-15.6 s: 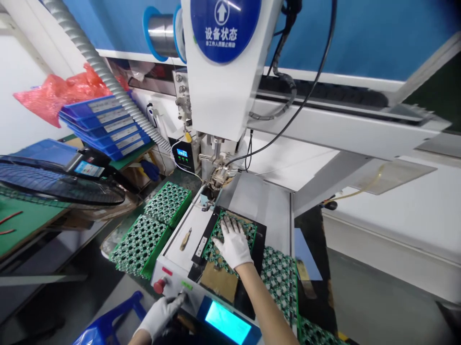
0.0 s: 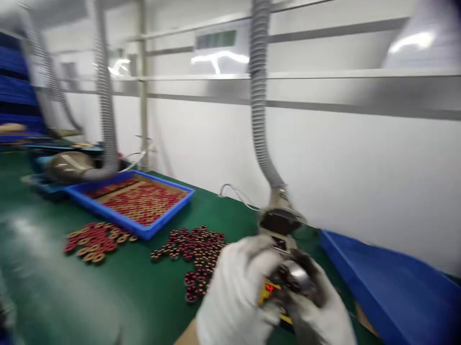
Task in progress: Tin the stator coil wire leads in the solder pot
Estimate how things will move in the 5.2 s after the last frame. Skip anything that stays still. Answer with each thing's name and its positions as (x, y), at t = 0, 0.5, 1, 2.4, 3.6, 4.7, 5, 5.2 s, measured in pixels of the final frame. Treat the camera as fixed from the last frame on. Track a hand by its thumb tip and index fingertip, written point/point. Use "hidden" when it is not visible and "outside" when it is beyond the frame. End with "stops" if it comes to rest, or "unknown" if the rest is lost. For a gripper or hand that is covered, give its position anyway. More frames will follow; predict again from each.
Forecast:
round black stator with copper coils: (295, 277) (277, 289) (282, 293) (265, 282) (277, 284) (281, 276) (274, 294) (286, 289)
left hand: (278, 291)/(288, 262) (262, 295)/(279, 279) (271, 288)/(282, 280) (252, 266)/(262, 268) (272, 289)/(280, 275) (254, 269)/(266, 270) (277, 278)/(281, 265) (256, 259)/(257, 248)

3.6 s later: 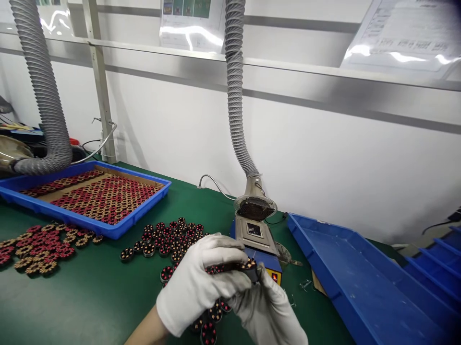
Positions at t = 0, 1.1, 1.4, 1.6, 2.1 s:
round black stator with copper coils: (247, 270) (251, 261) (244, 281) (255, 274) (250, 279)
left hand: (243, 276)/(250, 262) (225, 260)/(237, 262) (247, 265)/(251, 252) (228, 251)/(229, 239) (238, 262)/(238, 240)
right hand: (260, 268)/(249, 257) (246, 275)/(255, 251) (234, 284)/(252, 276) (240, 280)/(268, 274) (237, 286)/(262, 278)

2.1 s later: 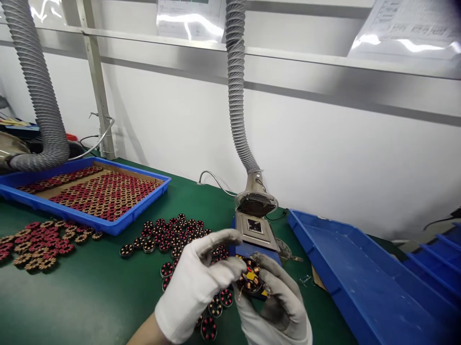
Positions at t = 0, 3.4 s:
right hand: (237, 284)/(264, 277) (267, 219)/(258, 215)

